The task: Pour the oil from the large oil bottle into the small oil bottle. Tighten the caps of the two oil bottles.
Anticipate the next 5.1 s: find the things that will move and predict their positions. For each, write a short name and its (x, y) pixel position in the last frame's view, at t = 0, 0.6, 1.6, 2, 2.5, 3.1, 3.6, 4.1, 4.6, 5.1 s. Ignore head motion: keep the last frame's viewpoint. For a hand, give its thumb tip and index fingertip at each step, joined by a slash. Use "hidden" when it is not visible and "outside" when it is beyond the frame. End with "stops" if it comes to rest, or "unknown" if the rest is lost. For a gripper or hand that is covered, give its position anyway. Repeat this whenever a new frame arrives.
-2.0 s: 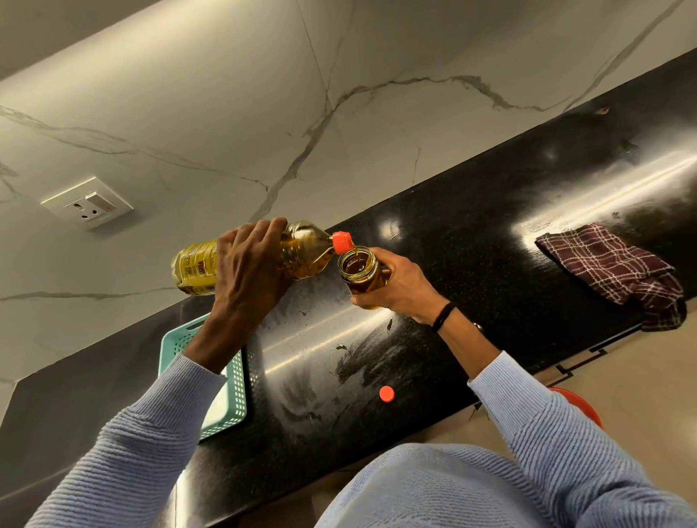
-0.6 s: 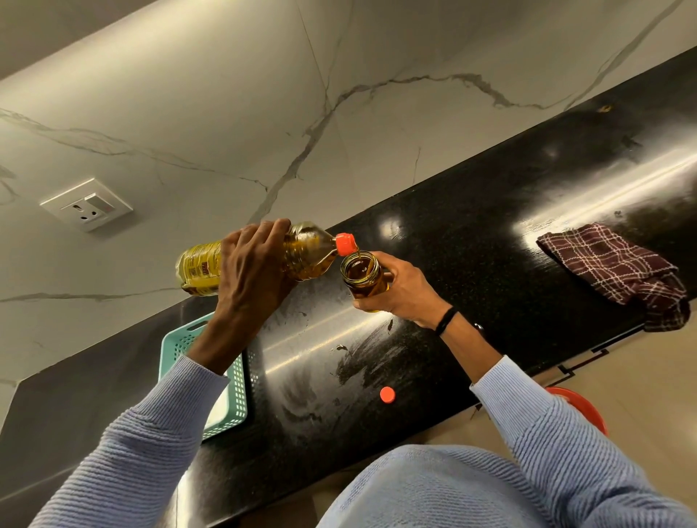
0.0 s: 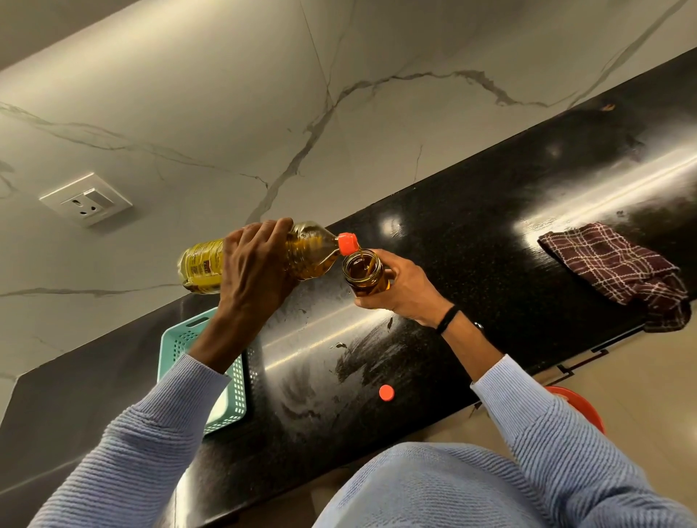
large plastic oil bottle: (267, 258) (269, 262) (272, 266) (274, 267) (276, 268) (285, 281) (288, 278) (275, 327) (284, 347) (281, 347)
small glass oil bottle: (368, 275) (369, 277) (363, 287) (364, 285) (364, 285) (367, 283) (367, 283) (369, 286) (374, 292) (374, 293)
left hand: (301, 278)/(285, 228) (303, 283)/(287, 233) (307, 288)/(290, 238) (309, 289)/(291, 239) (309, 290)/(293, 239) (317, 299)/(294, 250) (308, 297)/(278, 262) (293, 312)/(259, 313) (304, 338)/(259, 333) (301, 335)/(250, 342)
right hand: (356, 301)/(359, 257) (358, 303)/(359, 259) (354, 311)/(357, 269) (356, 310)/(358, 266) (355, 310)/(357, 267) (358, 309)/(360, 266) (357, 310)/(359, 267) (357, 313)/(360, 273) (365, 321)/(366, 279) (364, 320)/(366, 279)

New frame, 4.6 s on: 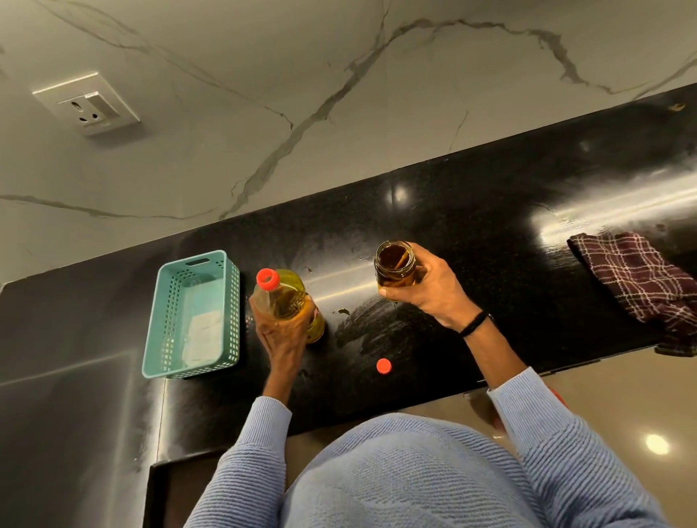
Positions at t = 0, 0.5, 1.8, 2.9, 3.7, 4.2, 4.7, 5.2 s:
small glass oil bottle: (396, 266) (396, 266) (388, 273) (382, 307) (377, 308) (374, 308) (368, 311) (365, 311)
black dispenser cap: (485, 322) (485, 322) (485, 322) (485, 322) (451, 311) (429, 304) (369, 302) (369, 299)
left hand: (312, 300)/(265, 287) (310, 297)/(255, 295) (379, 288)/(371, 253) (372, 322)/(369, 293) (386, 332)/(365, 289) (390, 325)/(369, 293) (388, 321)/(367, 293) (386, 320)/(367, 293)
right hand: (381, 294)/(390, 250) (381, 294)/(389, 251) (385, 304)/(379, 256) (384, 335)/(376, 293) (443, 319)/(453, 287) (421, 323)/(425, 294) (380, 317)/(360, 292) (371, 317)/(373, 288)

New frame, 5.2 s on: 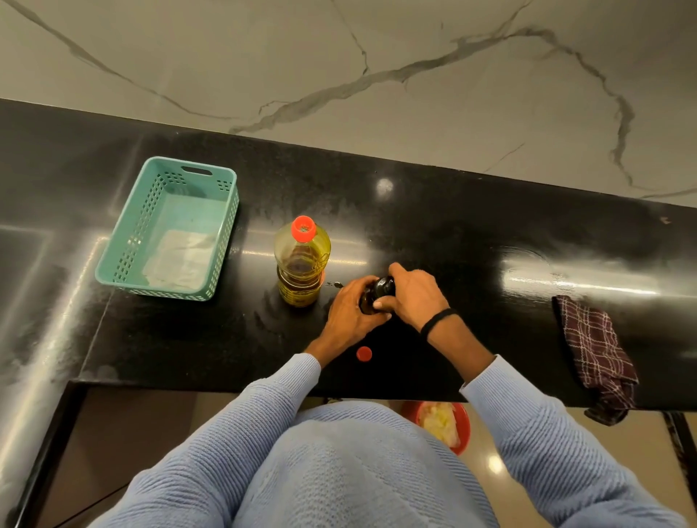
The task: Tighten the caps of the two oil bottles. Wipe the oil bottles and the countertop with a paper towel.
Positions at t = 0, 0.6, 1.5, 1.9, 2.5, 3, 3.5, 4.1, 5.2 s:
red bottle cap: (364, 354) (364, 354) (357, 317) (353, 293) (303, 227) (302, 224) (296, 223) (303, 226) (303, 226)
left hand: (389, 314)/(377, 280) (391, 314)/(378, 280) (332, 315)/(312, 305) (326, 278)/(270, 229) (322, 259)/(286, 220) (324, 258)/(289, 222) (320, 258)/(287, 224) (164, 268)/(163, 247) (164, 249)/(157, 248)
right hand: (381, 307)/(390, 278) (377, 306)/(384, 282) (360, 360)/(352, 337) (347, 304)/(344, 287) (300, 233)/(287, 221) (294, 229)/(295, 212) (284, 226)/(301, 213) (231, 283)/(230, 263) (193, 271)/(202, 248)

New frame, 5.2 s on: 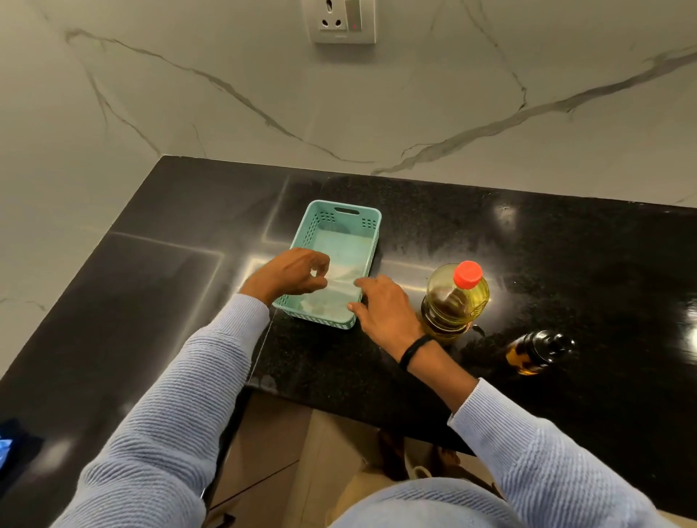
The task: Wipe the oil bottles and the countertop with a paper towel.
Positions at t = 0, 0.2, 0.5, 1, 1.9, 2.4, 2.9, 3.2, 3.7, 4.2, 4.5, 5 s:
white paper towel: (332, 294) (322, 288) (326, 284) (443, 359) (493, 294) (484, 290) (483, 275) (466, 264) (518, 305) (503, 290) (482, 274) (494, 282)
left hand: (322, 281)/(317, 279) (316, 272)/(314, 272) (320, 260)/(322, 260) (427, 327)/(428, 332) (484, 270)/(466, 258) (475, 265)/(457, 256) (481, 267)/(468, 256) (473, 269)/(465, 256) (480, 273)/(456, 263) (463, 286)/(469, 262) (463, 283)/(458, 258) (466, 283)/(462, 258)
right hand: (350, 304)/(356, 283) (334, 295)/(340, 255) (335, 285)/(335, 280) (471, 345)/(443, 335) (466, 328)/(491, 274) (455, 368)/(484, 281) (458, 363)/(477, 276) (464, 314)/(453, 272) (536, 295)/(509, 285) (496, 306)/(486, 286) (491, 261)/(446, 281) (512, 282)/(443, 287)

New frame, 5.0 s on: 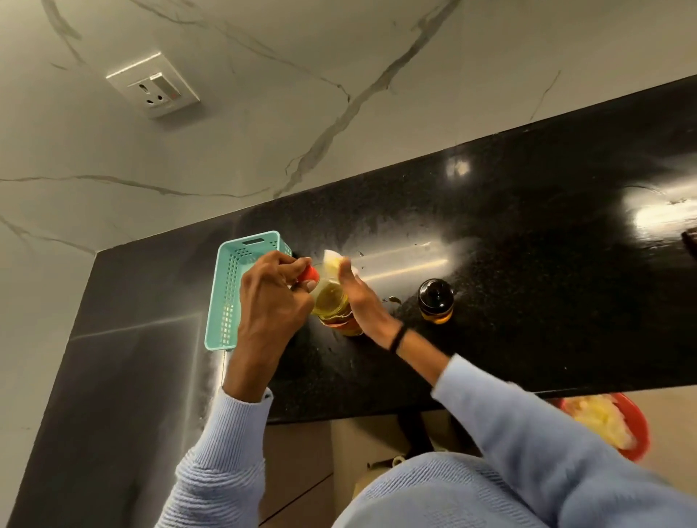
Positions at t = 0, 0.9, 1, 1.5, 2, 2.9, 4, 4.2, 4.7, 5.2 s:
large plastic oil bottle: (334, 302) (317, 302) (322, 306) (325, 307) (323, 307) (322, 309) (318, 317) (315, 317) (317, 316) (325, 315)
red bottle cap: (309, 274) (294, 272) (295, 274) (296, 274) (293, 277) (294, 280) (288, 294) (285, 293) (293, 292) (292, 286)
white paper towel: (335, 266) (310, 276) (308, 277) (309, 275) (380, 312) (355, 324) (358, 329) (359, 330) (353, 332) hidden
left hand: (315, 276)/(306, 256) (304, 268)/(292, 272) (302, 268)/(291, 269) (301, 273)/(290, 265) (299, 274)/(293, 271) (296, 278)/(288, 265) (290, 296)/(294, 277) (293, 295)/(280, 267) (294, 294)/(288, 295) (296, 283)/(293, 276)
right hand: (333, 263)/(316, 282) (313, 314)/(295, 267) (321, 308)/(295, 266) (314, 319)/(300, 271) (378, 303)/(375, 296) (359, 306)/(344, 303) (336, 274)/(311, 300) (346, 318)/(344, 306) (345, 324)/(345, 303) (344, 333)/(328, 300)

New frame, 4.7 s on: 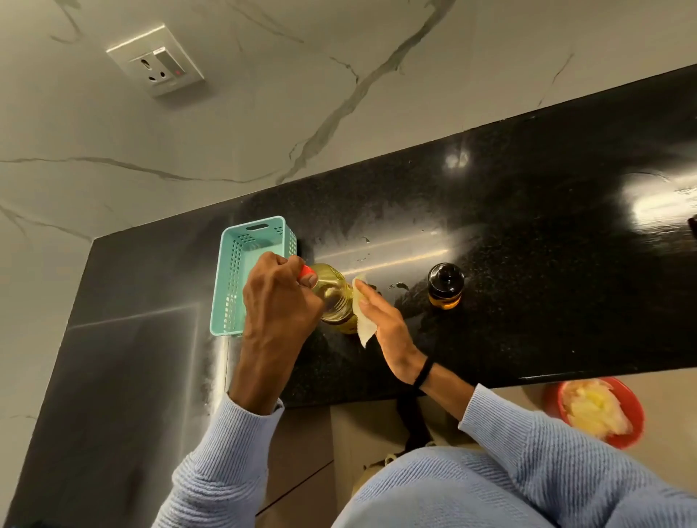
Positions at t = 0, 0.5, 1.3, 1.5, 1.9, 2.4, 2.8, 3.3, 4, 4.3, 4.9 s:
white paper towel: (364, 316) hidden hidden hidden hidden hidden (358, 295) (363, 298) (373, 323) (418, 341) (459, 253)
left hand: (307, 275)/(300, 277) (309, 264)/(305, 257) (308, 265)/(303, 258) (310, 266)/(306, 261) (309, 265)/(304, 258) (311, 268)/(301, 258) (307, 263)/(294, 272) (314, 266)/(301, 253) (316, 267)/(301, 252) (364, 279)/(345, 253) (453, 269)/(446, 263)
right hand: (356, 307)/(354, 287) (355, 316)/(337, 284) (335, 314)/(315, 265) (351, 336)/(338, 285) (358, 328)/(338, 287) (364, 339)/(346, 294) (359, 330)/(353, 280) (347, 365)/(351, 295) (369, 315)/(368, 302) (421, 333)/(416, 319) (474, 276)/(463, 257)

